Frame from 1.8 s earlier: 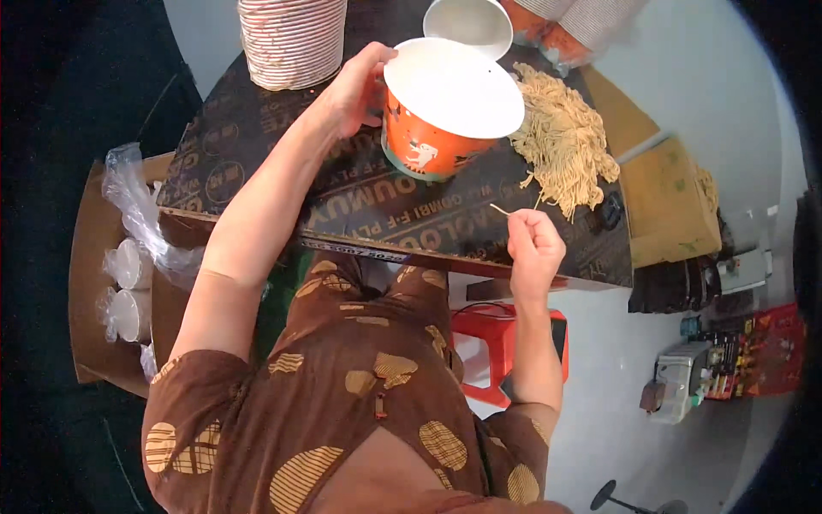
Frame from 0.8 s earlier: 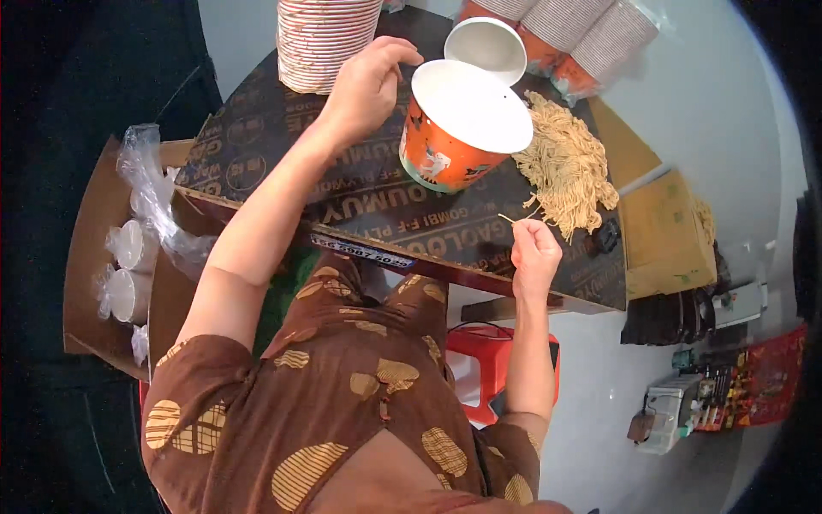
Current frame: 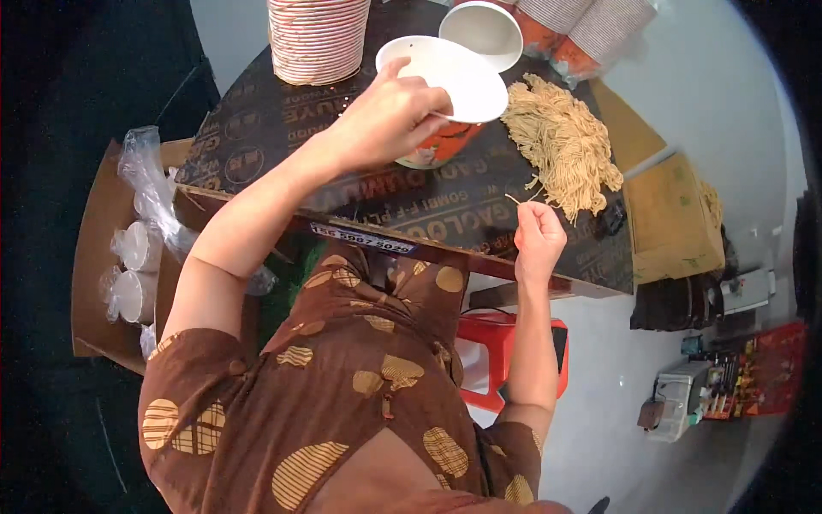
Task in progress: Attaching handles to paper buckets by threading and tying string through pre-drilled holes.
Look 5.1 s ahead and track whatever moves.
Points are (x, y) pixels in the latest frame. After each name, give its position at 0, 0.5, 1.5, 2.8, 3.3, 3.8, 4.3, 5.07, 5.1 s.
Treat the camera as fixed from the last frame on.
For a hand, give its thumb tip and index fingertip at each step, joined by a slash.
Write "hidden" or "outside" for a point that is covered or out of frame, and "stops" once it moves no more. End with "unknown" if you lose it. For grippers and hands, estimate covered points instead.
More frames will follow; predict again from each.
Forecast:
short beige string: (520, 203) (514, 203) (491, 228) (507, 232) (502, 228) (516, 196) (498, 173) stops
left hand: (433, 123)/(441, 113) (321, 139)/(323, 135) (293, 152)/(292, 157) (311, 170)/(310, 172) (308, 165)/(308, 167) (404, 143)/(412, 106) (443, 147)/(441, 139) (433, 154)/(440, 147) (433, 154)/(440, 147)
right hand: (522, 205)/(521, 209) (516, 204)/(514, 208) (495, 228)/(497, 229) (508, 232)/(511, 233) (503, 229)/(507, 230) (512, 199)/(516, 205) (494, 176)/(503, 182) (490, 175)/(497, 179) (490, 175)/(497, 179)

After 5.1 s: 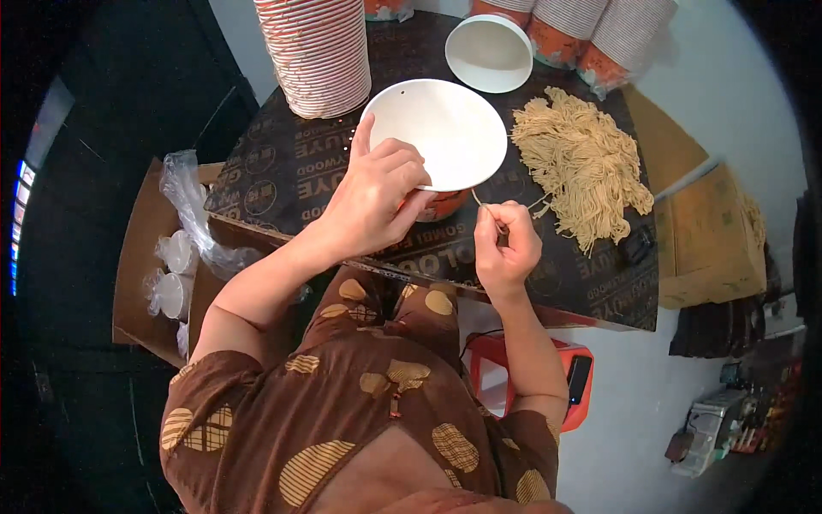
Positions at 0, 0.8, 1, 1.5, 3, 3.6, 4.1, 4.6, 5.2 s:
short beige string: (485, 207) (482, 198) (482, 196) (487, 199) (490, 223) (468, 246) (489, 219) (485, 206) (479, 205)
left hand: (418, 192)/(421, 186) (462, 175)/(470, 172) (466, 185)/(472, 183) (465, 186)/(473, 185) (460, 192)/(431, 196) (451, 226)/(444, 237) (422, 204)/(414, 223) (413, 209)/(402, 226) (446, 149)/(451, 145)
right hand: (482, 209)/(487, 214) (480, 203)/(486, 207) (478, 202)/(483, 199) (485, 200)/(490, 198) (495, 217)/(494, 221) (473, 245)/(480, 239) (489, 223)/(493, 226) (484, 213)/(488, 215) (476, 210)/(483, 213)

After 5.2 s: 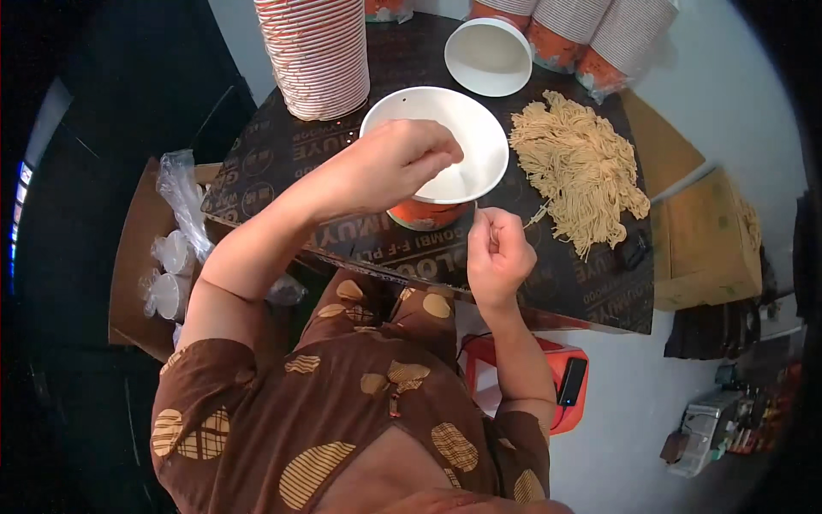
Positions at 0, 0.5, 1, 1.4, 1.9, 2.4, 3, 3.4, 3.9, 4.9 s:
orange patterned paper bucket: (432, 157) (432, 157) (432, 157) (435, 158) (434, 158) (436, 157) (433, 156) (441, 163) (441, 165) (448, 181)
short beige string: (478, 209) (478, 211) (473, 208) (470, 208) (477, 209) (475, 207) (480, 215) (480, 219) (491, 217) (514, 242)
left hand: (446, 155)/(452, 150) (456, 165)/(455, 163) (465, 186)/(472, 183) (467, 199)/(463, 196) (463, 191)/(457, 189) (470, 187)/(464, 189) (470, 162)/(459, 176) (491, 173)/(481, 186) (484, 185)/(484, 191) (456, 238)/(464, 236)
right hand: (475, 215)/(482, 217) (474, 220)/(481, 220) (467, 218)/(476, 215) (466, 215)/(476, 212) (474, 218)/(481, 214) (475, 215)/(481, 212) (485, 228)/(489, 226) (482, 227)/(488, 227) (499, 218)/(503, 217) (473, 257)/(476, 255)

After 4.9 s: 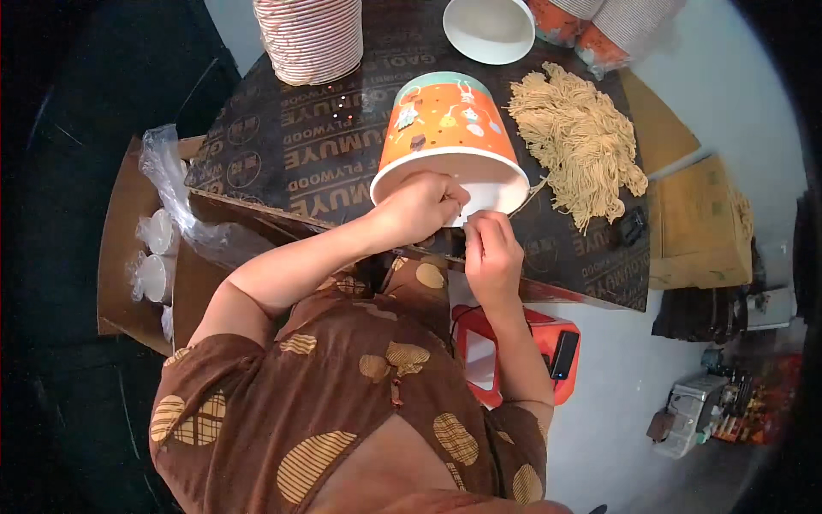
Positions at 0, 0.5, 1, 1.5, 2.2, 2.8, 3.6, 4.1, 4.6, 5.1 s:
short beige string: (514, 212) (526, 223) (483, 221) (435, 256) (436, 251) (437, 250) (447, 241) (450, 240) (464, 222) (450, 242)
left hand: (453, 207)/(460, 205) (467, 212)/(472, 214) (472, 228)/(471, 223) (472, 218)/(471, 216) (464, 222)/(464, 220) (462, 215)/(464, 215) (459, 220)/(459, 218) (457, 215)/(457, 214) (459, 208)/(460, 204) (457, 211)/(458, 199)
right hand: (470, 227)/(474, 225) (480, 228)/(484, 228) (485, 215)/(483, 222) (420, 316)/(409, 300) (483, 222)/(486, 209) (478, 227)/(480, 227) (471, 233)/(477, 228) (478, 219)/(480, 210) (477, 220)/(482, 201) (477, 216)/(475, 194)

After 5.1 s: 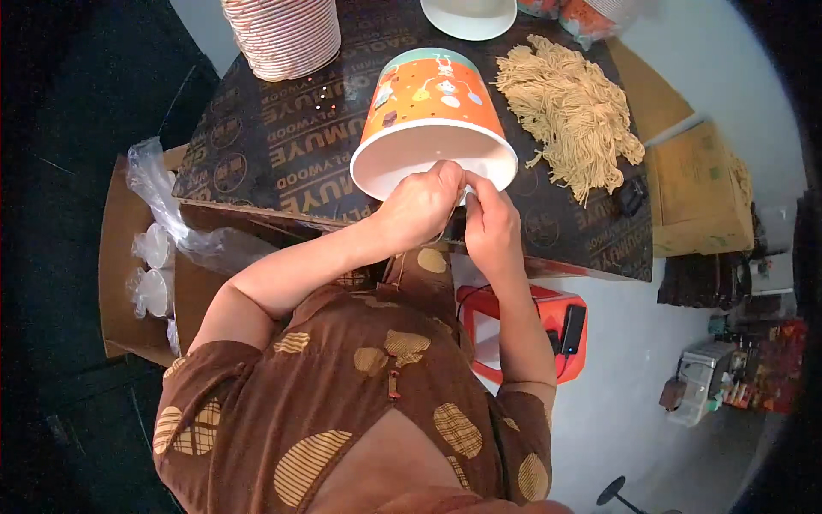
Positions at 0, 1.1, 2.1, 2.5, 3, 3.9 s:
short beige string: (448, 225) (442, 229) (451, 224) (451, 224) (452, 228) (456, 240)
left hand: (452, 192)/(452, 180) (442, 180)/(443, 182) (464, 188)/(452, 203) stops
right hand: (473, 196)/(469, 173) (468, 221)/(469, 218) (473, 227)/(472, 214) (479, 221)/(484, 211) (467, 213)/(476, 211) (480, 213)/(487, 209)

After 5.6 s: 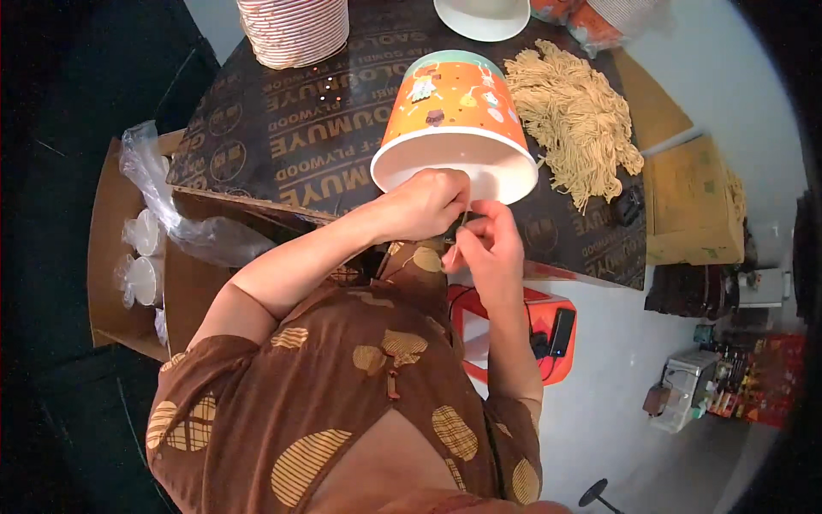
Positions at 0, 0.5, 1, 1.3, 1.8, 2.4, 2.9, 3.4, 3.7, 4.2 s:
short beige string: (464, 221) (464, 213) (463, 216) (464, 215) (459, 200) (453, 200) stops
left hand: (457, 204)/(455, 204) (458, 200)/(456, 202) (456, 200)/(455, 201) (459, 199)/(456, 198) (455, 190)/(463, 186) (442, 190)/(448, 185) (444, 197)/(443, 196) stops
right hand: (468, 228)/(474, 207) (470, 220)/(472, 215) (472, 222)/(477, 215) (474, 210)/(483, 197) (462, 207)/(468, 208) (463, 204)/(469, 204) (460, 199)/(466, 199) (462, 198)/(466, 198) (459, 198)/(466, 195) (457, 203)/(462, 198)

